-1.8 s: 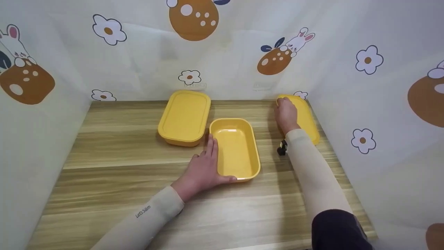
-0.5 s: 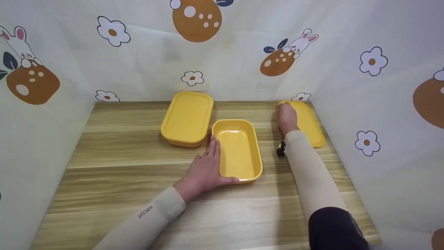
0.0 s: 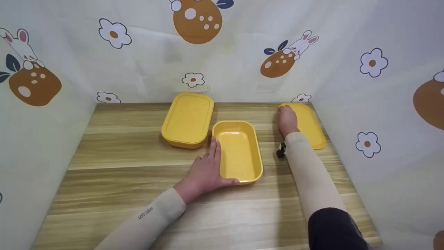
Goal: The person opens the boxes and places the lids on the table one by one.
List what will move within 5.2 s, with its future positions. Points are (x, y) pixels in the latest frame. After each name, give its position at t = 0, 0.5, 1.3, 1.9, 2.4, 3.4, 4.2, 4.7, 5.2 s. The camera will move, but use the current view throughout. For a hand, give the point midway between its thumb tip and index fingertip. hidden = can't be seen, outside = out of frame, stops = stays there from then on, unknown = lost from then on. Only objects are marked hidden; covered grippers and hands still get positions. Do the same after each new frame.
left hand: (226, 163) (226, 163) (226, 163) (220, 155) (213, 164) (212, 167) (212, 167) (213, 165) (215, 160)
right hand: (279, 116) (279, 117) (279, 117) (251, 121) (246, 125) (245, 126) (246, 127) (250, 127) (252, 123)

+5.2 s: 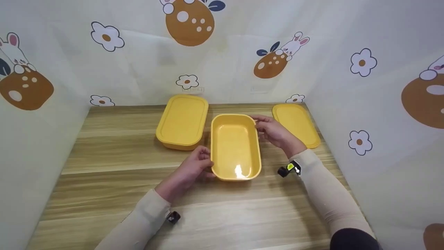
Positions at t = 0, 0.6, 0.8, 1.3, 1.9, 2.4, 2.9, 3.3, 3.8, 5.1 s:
open yellow box: (235, 147) (238, 140) (240, 138) (243, 135) (249, 131) (254, 127) (258, 123) (261, 122) (262, 121) (265, 121)
left hand: (210, 161) (213, 150) (214, 148) (218, 144) (225, 139) (232, 134) (237, 130) (240, 128) (242, 127) (244, 127)
right hand: (247, 124) (252, 117) (253, 116) (255, 113) (259, 112) (265, 111) (269, 109) (271, 107) (273, 107) (276, 109)

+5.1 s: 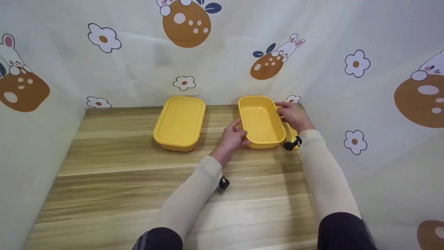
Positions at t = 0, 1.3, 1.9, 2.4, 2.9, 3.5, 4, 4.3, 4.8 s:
left hand: (241, 128) (242, 129) (239, 140) (224, 152) (208, 160) (208, 162) (188, 140) (170, 124) (163, 109)
right hand: (272, 110) (272, 111) (275, 111) (249, 131) (233, 147) (228, 151) (216, 148) (207, 145) (200, 139)

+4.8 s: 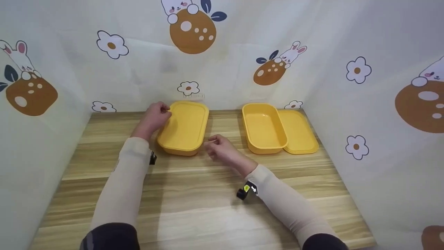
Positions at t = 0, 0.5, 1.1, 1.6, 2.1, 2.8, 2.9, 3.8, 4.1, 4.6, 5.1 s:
yellow box with lid: (184, 127) (184, 127) (185, 127) (185, 127) (187, 127) (199, 131) (202, 133) (216, 146) (219, 150) (225, 156) (227, 158)
left hand: (167, 113) (168, 108) (172, 107) (169, 108) (168, 110) (179, 114) (180, 116) (192, 128) (195, 131) (201, 136) (204, 139)
right hand: (203, 144) (198, 140) (197, 140) (197, 141) (202, 139) (216, 139) (218, 141) (233, 155) (236, 158) (243, 164) (244, 168)

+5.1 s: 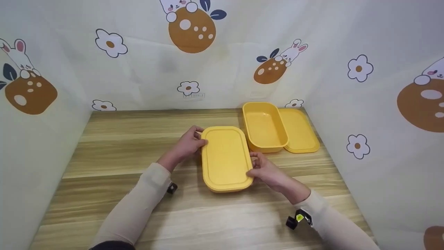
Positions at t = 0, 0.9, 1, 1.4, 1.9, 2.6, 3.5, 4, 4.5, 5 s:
right hand: (244, 167) (244, 165) (242, 163) (236, 165) (233, 169) stops

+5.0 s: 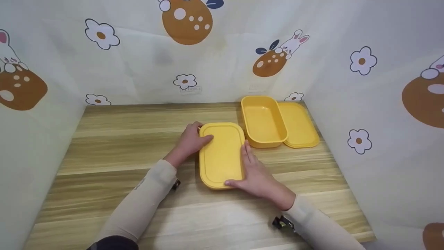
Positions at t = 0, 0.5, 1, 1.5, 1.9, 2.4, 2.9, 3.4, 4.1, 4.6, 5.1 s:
left hand: (206, 133) (206, 134) (206, 133) (218, 134) (218, 134) (216, 132) (207, 133) stops

